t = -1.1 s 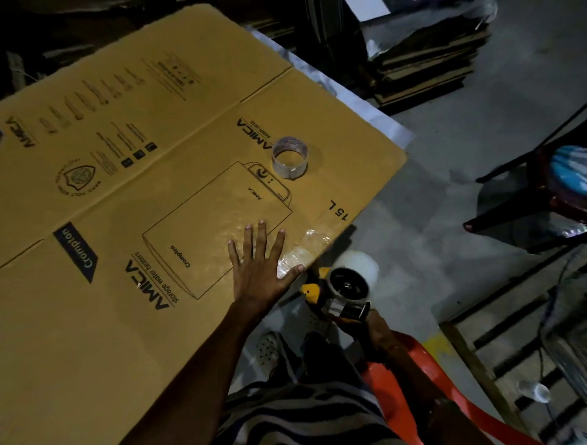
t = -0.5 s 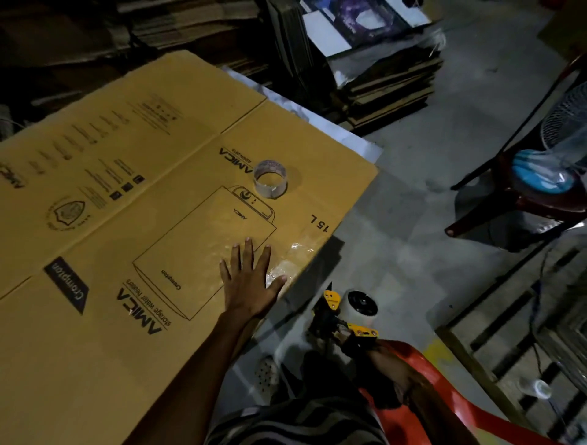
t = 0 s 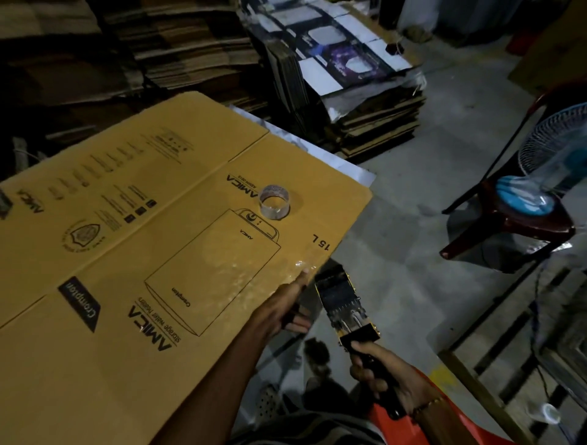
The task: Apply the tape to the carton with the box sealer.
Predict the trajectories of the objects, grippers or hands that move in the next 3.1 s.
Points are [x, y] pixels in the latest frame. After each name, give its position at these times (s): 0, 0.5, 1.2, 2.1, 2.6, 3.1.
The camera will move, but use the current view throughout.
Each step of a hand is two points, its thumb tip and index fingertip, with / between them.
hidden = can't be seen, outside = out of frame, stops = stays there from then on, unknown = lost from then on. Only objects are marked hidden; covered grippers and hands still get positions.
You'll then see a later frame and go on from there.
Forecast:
yellow and black tape dispenser: [349, 321] [308, 287] [229, 227] [187, 201] [178, 203] [178, 208]
left hand: [310, 269]/[307, 293] [274, 251]/[291, 264] [179, 220]/[204, 225] [171, 202]/[148, 228] [163, 208]/[136, 230] [164, 210]/[136, 235]
right hand: [348, 345]/[361, 364] [307, 317]/[317, 330] [261, 239]/[254, 229] [214, 189]/[204, 183] [204, 194]/[192, 186] [204, 200]/[197, 193]

